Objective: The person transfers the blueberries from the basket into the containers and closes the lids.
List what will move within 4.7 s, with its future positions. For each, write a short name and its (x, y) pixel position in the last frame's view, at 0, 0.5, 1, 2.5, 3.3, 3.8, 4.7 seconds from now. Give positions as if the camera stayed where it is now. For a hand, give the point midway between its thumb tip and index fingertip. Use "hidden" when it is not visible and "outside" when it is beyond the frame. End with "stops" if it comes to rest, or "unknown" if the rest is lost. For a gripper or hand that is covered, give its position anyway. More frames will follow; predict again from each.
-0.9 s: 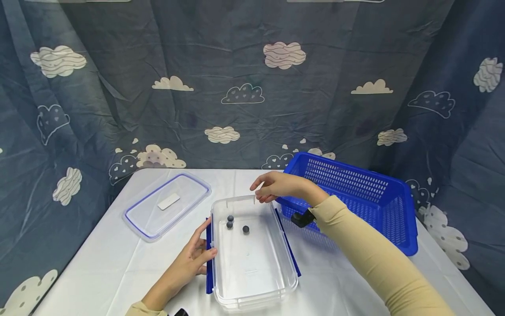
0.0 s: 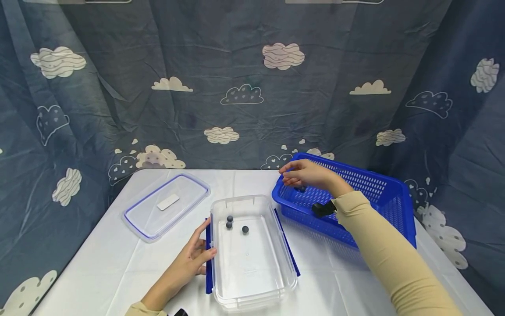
right hand: (289, 174) (306, 173) (320, 179) (318, 183) (318, 185) (322, 188) (318, 182)

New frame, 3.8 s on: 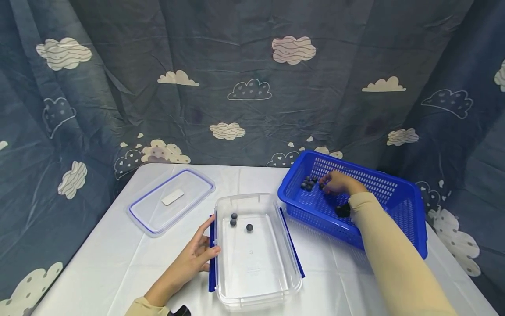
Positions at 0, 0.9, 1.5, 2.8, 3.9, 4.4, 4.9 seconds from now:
dark round blueberry: (320, 183) (319, 181) (314, 178) (300, 178) (279, 188) (271, 193) (258, 201)
right hand: (329, 188) (326, 182) (321, 178) (307, 177) (287, 188) (278, 192) (265, 200)

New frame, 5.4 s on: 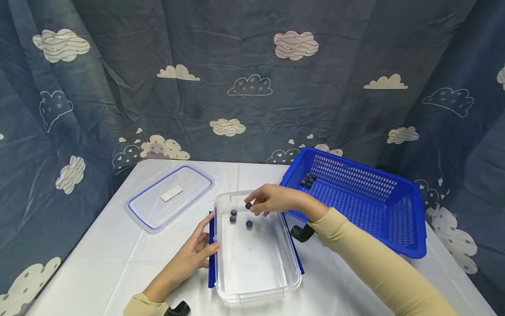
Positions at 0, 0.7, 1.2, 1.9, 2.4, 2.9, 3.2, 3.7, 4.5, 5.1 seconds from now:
right hand: (256, 207) (255, 208) (257, 205) (264, 195) (275, 183) (288, 173) (298, 168) (312, 170) (315, 182) (314, 184)

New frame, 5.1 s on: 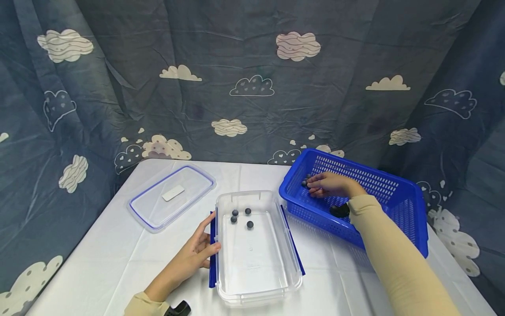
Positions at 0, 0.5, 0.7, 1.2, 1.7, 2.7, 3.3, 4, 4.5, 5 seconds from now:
dark round blueberry: hidden hidden (310, 185) (310, 185) (310, 185) (311, 182) (301, 174) (288, 173) (276, 179) (261, 189)
right hand: (315, 184) (315, 184) (318, 183) (319, 184) (318, 185) (319, 182) (309, 175) (296, 174) (284, 179) (269, 188)

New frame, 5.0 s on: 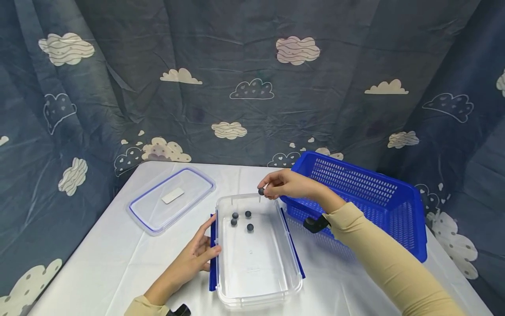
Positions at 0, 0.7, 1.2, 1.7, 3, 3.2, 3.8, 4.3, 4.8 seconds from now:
dark round blueberry: (261, 191) (243, 210) (238, 216) (230, 223) (228, 229) stops
right hand: (269, 190) (251, 207) (247, 214) (239, 221) (244, 214) (247, 211) (259, 198) (275, 182) (299, 171)

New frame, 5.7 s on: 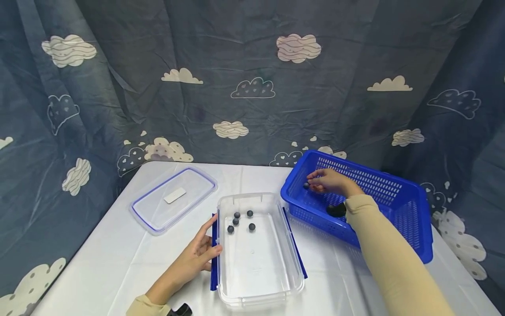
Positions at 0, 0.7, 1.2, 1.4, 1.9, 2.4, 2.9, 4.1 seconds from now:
dark round blueberry: (306, 185) (306, 185) (306, 187) (306, 186) (305, 182) (304, 175) (296, 172) (277, 178)
right hand: (315, 181) (313, 184) (313, 184) (313, 184) (312, 182) (310, 176) (303, 173) (286, 178)

